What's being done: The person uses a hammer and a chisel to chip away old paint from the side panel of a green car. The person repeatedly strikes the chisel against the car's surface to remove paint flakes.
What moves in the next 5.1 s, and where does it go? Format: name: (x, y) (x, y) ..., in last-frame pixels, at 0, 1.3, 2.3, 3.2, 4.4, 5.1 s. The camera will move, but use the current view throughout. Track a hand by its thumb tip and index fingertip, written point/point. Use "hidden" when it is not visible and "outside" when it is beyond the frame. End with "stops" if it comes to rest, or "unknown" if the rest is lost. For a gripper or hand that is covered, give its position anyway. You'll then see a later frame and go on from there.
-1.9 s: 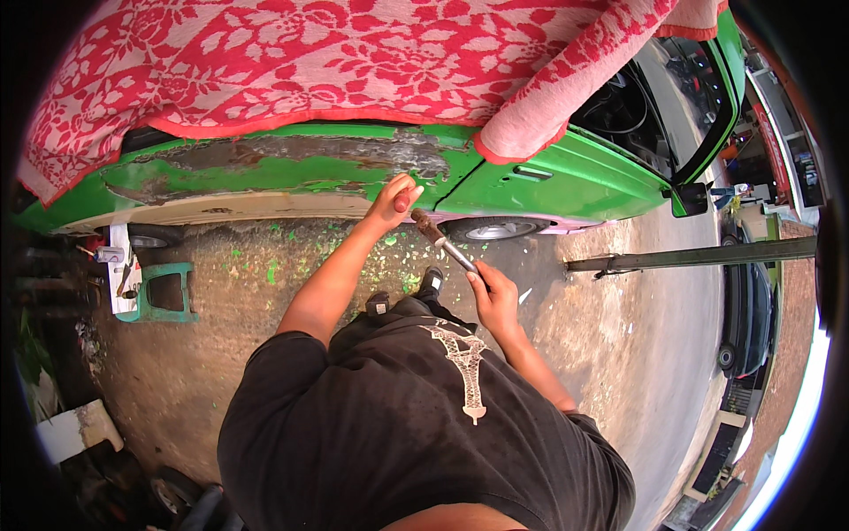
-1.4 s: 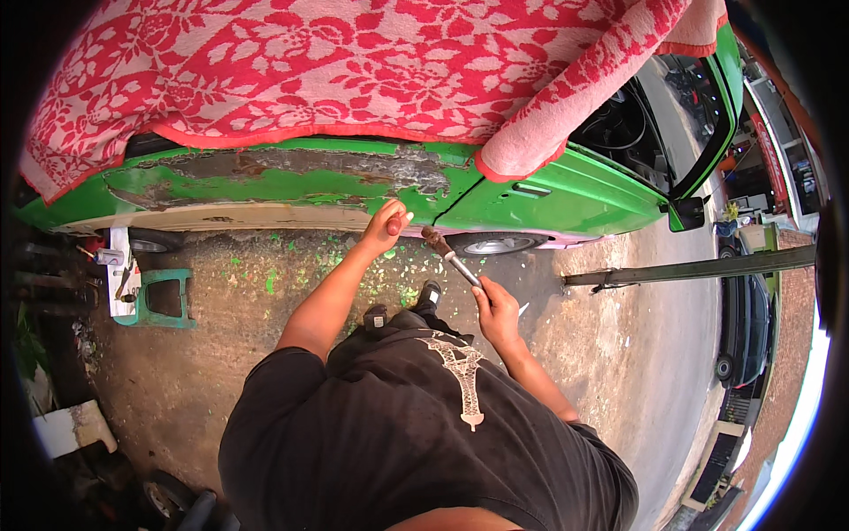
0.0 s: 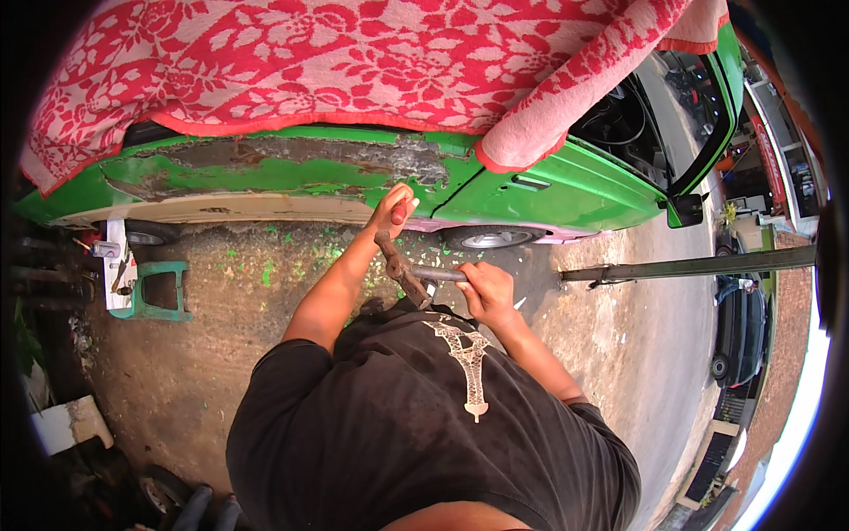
metal hammer: (427, 273) (467, 264) (445, 284) (452, 278) (475, 249) (461, 262)
red-handled chisel: (399, 210) (402, 222) (401, 227) (411, 207) (401, 219) (402, 214)
right hand: (457, 278)/(461, 265) (485, 293)/(490, 284) (460, 296)/(465, 288) (464, 289)/(470, 280) (484, 281)/(489, 271) (469, 279)/(473, 271)

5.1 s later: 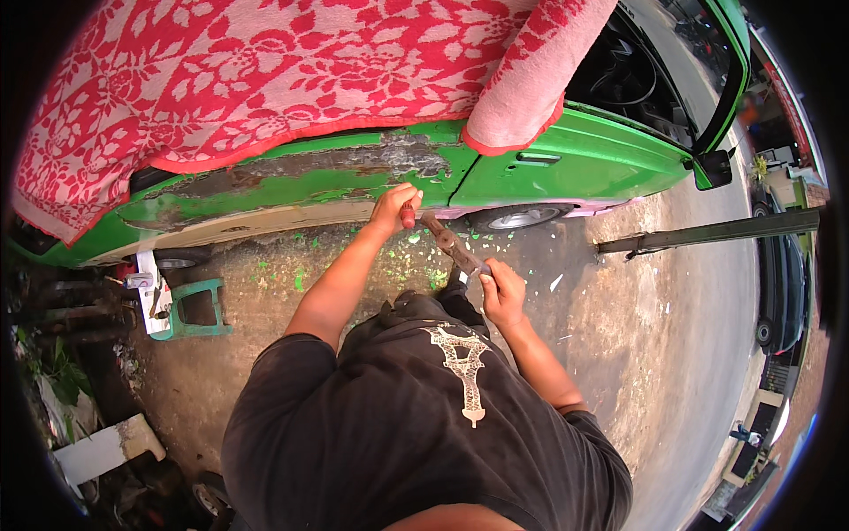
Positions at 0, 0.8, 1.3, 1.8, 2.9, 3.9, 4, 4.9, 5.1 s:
metal hammer: (466, 256) (493, 255) (510, 240) (517, 253) (447, 279) (468, 301) (467, 300) (458, 290) (459, 282)
red-handled chisel: (406, 212) (404, 217) (421, 210) (431, 218) (449, 212) (413, 224) (409, 226) (365, 203) (356, 201)
left hand: (422, 195)/(410, 202) (422, 203)/(407, 206) (438, 201)/(422, 204) (444, 210)/(427, 211) (447, 219)/(450, 216) (425, 233)/(415, 224) (420, 233)/(410, 224) (381, 205)/(387, 195) (377, 203)/(380, 195)
right hand: (476, 274)/(479, 265) (504, 287)/(509, 278) (520, 271)/(524, 263) (526, 283)/(529, 276) (438, 304)/(435, 295) (449, 319)/(447, 307) unknown

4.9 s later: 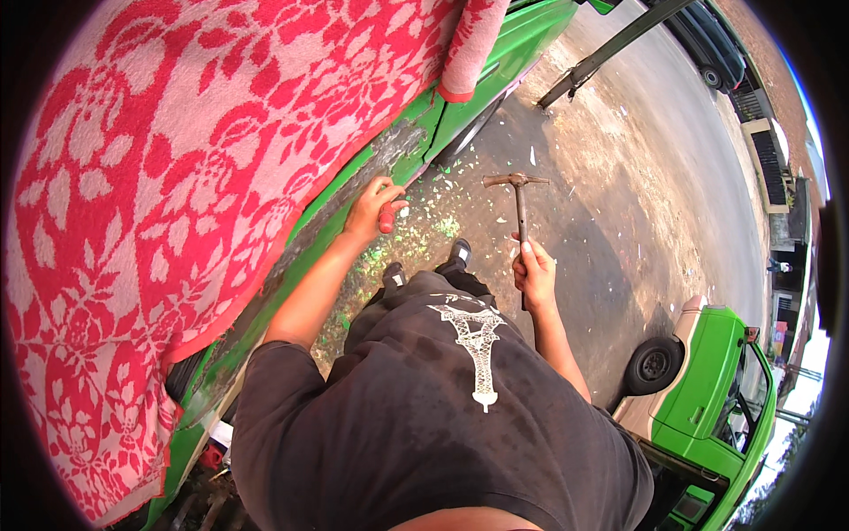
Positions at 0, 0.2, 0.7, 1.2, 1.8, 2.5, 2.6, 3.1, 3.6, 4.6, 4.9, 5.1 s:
metal hammer: (521, 216) (520, 210) (517, 187) (526, 177) (546, 177) (541, 179) (547, 179) (537, 182) (523, 183) (540, 174) (541, 173) (546, 176)
red-handled chisel: (387, 212) (382, 217) (394, 210) (413, 200) (455, 170) (464, 157) (465, 155) (463, 152) (464, 154) (430, 153) (457, 159) (464, 160)
left hand: (401, 203)/(400, 192) (400, 204)/(398, 195) (401, 196)/(406, 188) (413, 195)/(422, 183) (451, 171)/(456, 168) (463, 157)/(463, 156) (463, 157)/(464, 156) (458, 155)/(462, 152) (456, 157)/(462, 154) (427, 159)/(430, 156) (460, 165)/(461, 157) (470, 166)/(466, 160)
right hand: (524, 243)/(512, 236) (526, 238)/(513, 231) (526, 219)/(514, 211) (540, 209)/(527, 202) (553, 200)/(540, 196) (545, 193)/(532, 194) (545, 194)/(531, 195) (537, 197)/(526, 199) (531, 197)/(519, 199) (537, 190)/(527, 188) (543, 190)/(532, 188) (548, 194)/(536, 191)

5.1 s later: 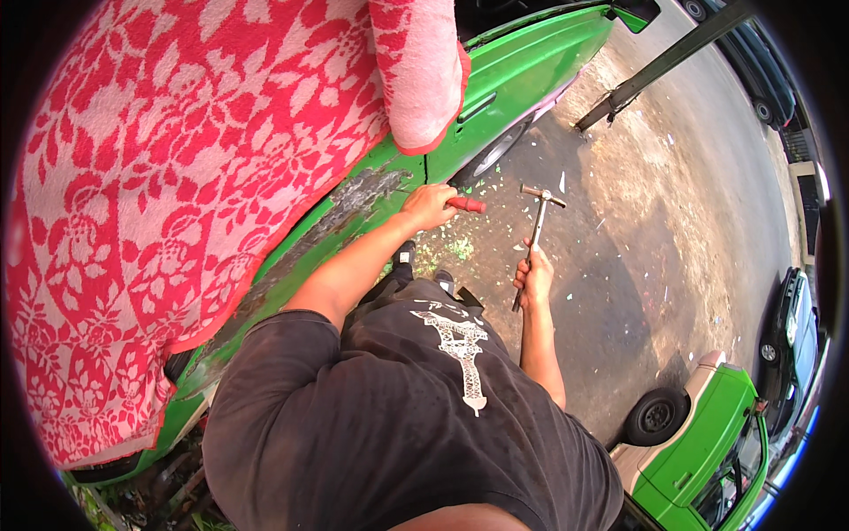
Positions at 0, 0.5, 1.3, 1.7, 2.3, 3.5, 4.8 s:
metal hammer: (539, 226) (541, 237) (519, 230) (533, 229) hidden (528, 228) (548, 232)
right hand: (536, 246)/(526, 240) (539, 256)/(530, 251) (515, 252)/(506, 245) (528, 250)/(519, 244) unknown

